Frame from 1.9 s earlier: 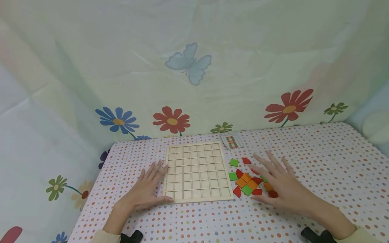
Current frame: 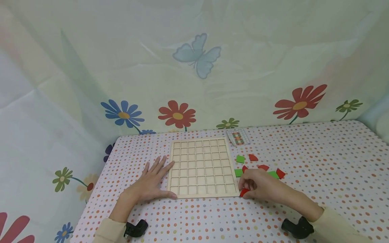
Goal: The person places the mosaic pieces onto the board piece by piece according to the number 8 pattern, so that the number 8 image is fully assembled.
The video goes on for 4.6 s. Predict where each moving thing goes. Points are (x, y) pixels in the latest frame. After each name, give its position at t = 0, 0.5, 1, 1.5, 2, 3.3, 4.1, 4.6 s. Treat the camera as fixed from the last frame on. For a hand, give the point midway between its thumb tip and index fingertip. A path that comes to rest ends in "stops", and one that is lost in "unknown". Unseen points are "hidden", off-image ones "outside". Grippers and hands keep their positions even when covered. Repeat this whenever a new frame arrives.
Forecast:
red quarter-circle mosaic piece: (244, 192) (245, 181) (210, 161) (193, 147) (191, 150) stops
right hand: (249, 195) (247, 186) (219, 161) (201, 146) (199, 148) (201, 150) (262, 183) (281, 188)

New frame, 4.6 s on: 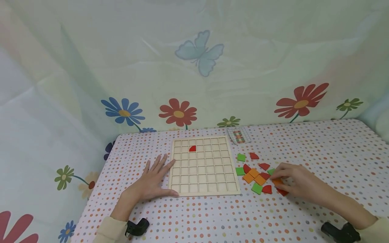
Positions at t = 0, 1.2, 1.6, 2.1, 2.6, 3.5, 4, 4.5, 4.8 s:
orange square mosaic piece: (278, 182) (282, 182) (265, 168) (216, 150) (201, 145) (200, 148) stops
right hand: (281, 186) (286, 185) (271, 169) (223, 149) (207, 143) (206, 146) (207, 146) (213, 146) (227, 158)

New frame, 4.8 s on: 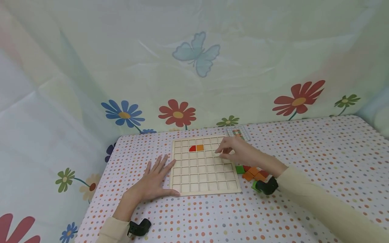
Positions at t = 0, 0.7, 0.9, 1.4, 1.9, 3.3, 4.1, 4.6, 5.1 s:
red quarter-circle mosaic piece: hidden (267, 186) (267, 186) (267, 186) (271, 187) (243, 159) (211, 144) (207, 146) (207, 146)
right hand: (227, 157) (270, 190) (272, 191) (274, 190) (276, 190) (248, 160) (218, 143) (213, 144) (213, 145)

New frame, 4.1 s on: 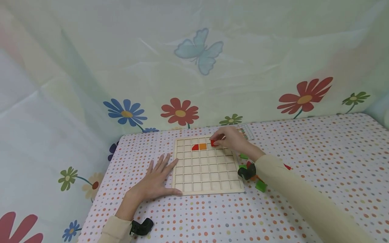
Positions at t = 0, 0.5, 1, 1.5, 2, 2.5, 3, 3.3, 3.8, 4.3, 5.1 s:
green square mosaic piece: (261, 186) (261, 186) (261, 186) (261, 186) (261, 186) (261, 186) (261, 186) (261, 185) (260, 186) (261, 186) (246, 178)
right hand: (221, 143) (216, 143) (216, 145) (216, 143) (219, 144) (242, 177) (266, 191) (266, 188) (265, 188) (266, 188) (251, 180)

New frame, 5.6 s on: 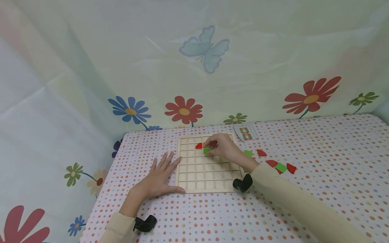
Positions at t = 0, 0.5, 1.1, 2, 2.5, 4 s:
green square mosaic piece: (207, 151) (199, 151) stops
right hand: (213, 152) (205, 153) (204, 152) (204, 153) (220, 159) (290, 168)

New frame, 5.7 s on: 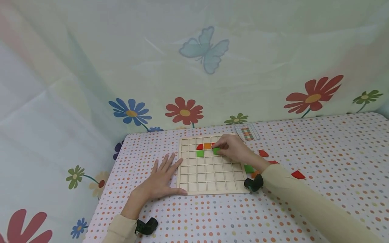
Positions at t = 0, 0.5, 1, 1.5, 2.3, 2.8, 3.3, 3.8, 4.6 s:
orange square mosaic piece: (255, 175) (255, 175) (255, 175) (255, 175) (258, 176) (260, 176) (263, 176) (222, 162) (208, 159)
right hand: (223, 151) (223, 152) (223, 152) (247, 165) (262, 180) (264, 177) (267, 178) (228, 163) (214, 160)

